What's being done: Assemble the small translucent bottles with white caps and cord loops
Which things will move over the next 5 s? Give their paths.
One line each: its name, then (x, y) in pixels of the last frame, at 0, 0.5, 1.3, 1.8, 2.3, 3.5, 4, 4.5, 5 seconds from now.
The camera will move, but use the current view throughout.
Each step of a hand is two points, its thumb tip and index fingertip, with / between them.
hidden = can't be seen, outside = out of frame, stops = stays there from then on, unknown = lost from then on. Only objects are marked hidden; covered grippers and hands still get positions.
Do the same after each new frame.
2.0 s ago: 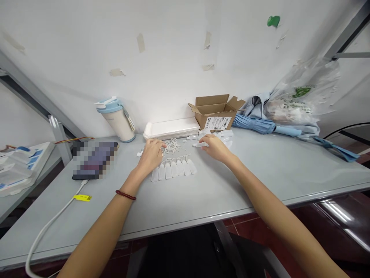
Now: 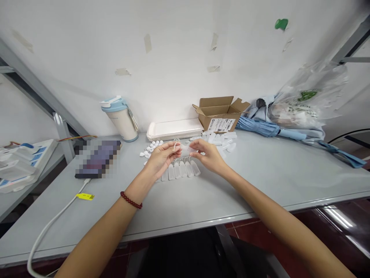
small translucent bottle: (187, 149) (187, 150) (188, 150) (192, 157) (200, 165) stops
left hand: (180, 147)/(180, 144) (181, 147)/(181, 146) (185, 149)/(185, 152) (195, 161)/(194, 148) (203, 171)/(199, 157) (200, 172)/(199, 162) stops
right hand: (191, 153)/(190, 148) (190, 154)/(189, 148) (189, 155)/(185, 146) (192, 155)/(190, 150) (201, 161)/(205, 166) (200, 164)/(201, 167) stops

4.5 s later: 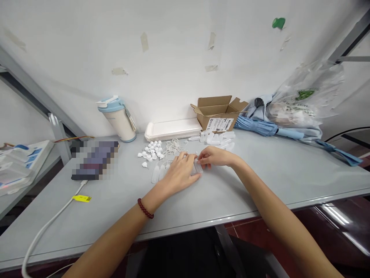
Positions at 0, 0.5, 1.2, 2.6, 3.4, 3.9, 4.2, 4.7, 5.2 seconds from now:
small translucent bottle: hidden hidden hidden hidden hidden hidden (195, 138) (182, 149) (184, 149)
short white cord loop: hidden hidden hidden hidden hidden (173, 149) (164, 144) (170, 143) (177, 141)
left hand: (200, 173)/(198, 161) (199, 173)/(198, 162) (200, 174)/(197, 160) (161, 152)/(168, 148) (168, 152)/(175, 155) (171, 152)/(178, 154) (161, 147)/(170, 141) (173, 150)/(181, 143) (178, 154)/(186, 145)
right hand: (198, 164)/(200, 167) (199, 164)/(198, 167) (198, 163)/(201, 167) (205, 144)/(200, 139) (201, 139)/(194, 140) (202, 140)/(195, 140) (202, 139)/(195, 139) (186, 152)/(182, 147) (190, 152)/(184, 143)

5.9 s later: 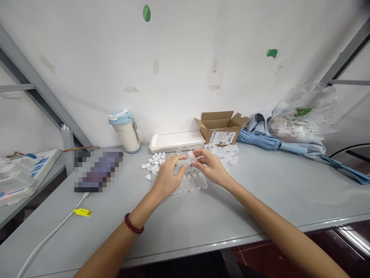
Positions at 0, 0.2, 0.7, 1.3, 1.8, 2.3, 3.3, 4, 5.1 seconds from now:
small translucent bottle: (191, 158) (190, 160) (189, 162) (200, 164) (206, 172) (208, 179) stops
short white cord loop: (188, 148) (183, 152) (182, 154) hidden hidden hidden hidden hidden (202, 168)
left hand: (185, 165)/(189, 159) (187, 162)/(188, 160) (189, 161)/(192, 163) (204, 173)/(204, 159) (209, 176)/(209, 165) (209, 186)/(209, 171) (209, 186)/(208, 175) (209, 186)/(207, 174) (166, 167)/(168, 167)
right hand: (193, 163)/(192, 156) (192, 165)/(192, 159) (189, 166)/(186, 157) (198, 163)/(203, 160) (202, 165)/(208, 167) (207, 171)/(211, 175) (210, 174)/(210, 176) (209, 174)/(210, 175) (210, 156)/(209, 159)

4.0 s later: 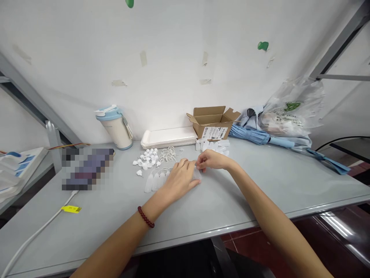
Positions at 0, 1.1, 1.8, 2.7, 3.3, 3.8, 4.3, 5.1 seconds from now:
small translucent bottle: hidden hidden hidden hidden (205, 146) (204, 144) (188, 152) (184, 155)
short white cord loop: hidden hidden hidden (162, 156) (159, 148) (162, 150) (178, 152) (174, 146)
left hand: (199, 180)/(197, 168) (157, 162)/(160, 162) (155, 159)/(158, 160) (159, 158)/(162, 160) (158, 147)/(158, 148) (161, 151)/(163, 152) (179, 155)/(179, 155) (177, 155)/(183, 153)
right hand: (200, 168)/(200, 169) (201, 150)/(201, 153) (201, 150)/(200, 153) (204, 148)/(199, 143) (202, 145)/(201, 142) (198, 146)/(201, 140) (184, 155)/(185, 148) (183, 159)/(181, 148)

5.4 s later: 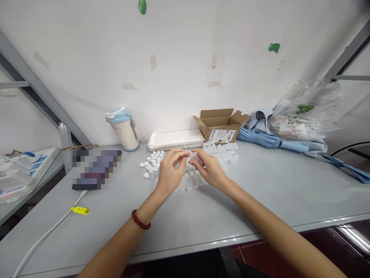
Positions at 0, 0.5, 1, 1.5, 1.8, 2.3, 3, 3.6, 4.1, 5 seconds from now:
small translucent bottle: (191, 158) (191, 156) (198, 163) (211, 174) stops
small translucent bottle: hidden hidden hidden hidden hidden hidden (208, 149) (185, 159) (184, 159) (184, 163)
short white cord loop: (186, 148) (188, 146) (194, 151) (199, 157) (202, 160) (206, 165) stops
short white cord loop: hidden hidden hidden hidden hidden hidden (169, 145) (175, 159) stops
left hand: (186, 158)/(192, 155) (186, 158)/(190, 152) (201, 169)/(200, 154) (214, 182)/(211, 167) (214, 182)/(210, 170) (187, 155)/(191, 155) (169, 145)/(176, 137) (181, 156)/(180, 158) (178, 156)/(178, 158) (182, 160)/(179, 160)
right hand: (191, 160)/(189, 153) (192, 157)/(193, 154) (195, 158)/(198, 159) (211, 171)/(217, 176) (212, 171)/(216, 177) (212, 155)/(213, 161) (216, 145)/(209, 144) (188, 163)/(182, 159) (190, 162)/(183, 157) (188, 165)/(180, 158)

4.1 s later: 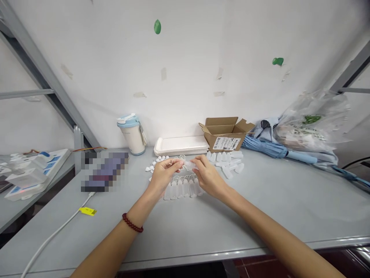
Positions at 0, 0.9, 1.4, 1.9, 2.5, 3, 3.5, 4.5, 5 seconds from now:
small translucent bottle: (189, 165) (188, 169) (191, 168) (192, 171) (161, 224) (159, 220) (158, 218) stops
short white cord loop: (180, 163) (179, 163) (188, 155) (189, 159) hidden hidden hidden (161, 203) (161, 203)
left hand: (184, 162)/(184, 164) (188, 166)/(185, 166) (186, 167)/(189, 165) (192, 175)/(193, 161) (158, 237)/(164, 215) (158, 231)/(163, 211) (157, 233)/(163, 208) (170, 161)/(177, 160) (168, 165)/(176, 163)
right hand: (195, 169)/(188, 164) (193, 172)/(186, 164) (192, 167)/(186, 163) (191, 167)/(185, 164) (170, 227)/(164, 225) (170, 226)/(164, 221) (169, 225)/(164, 220) (212, 154)/(210, 152) (208, 158)/(206, 158)

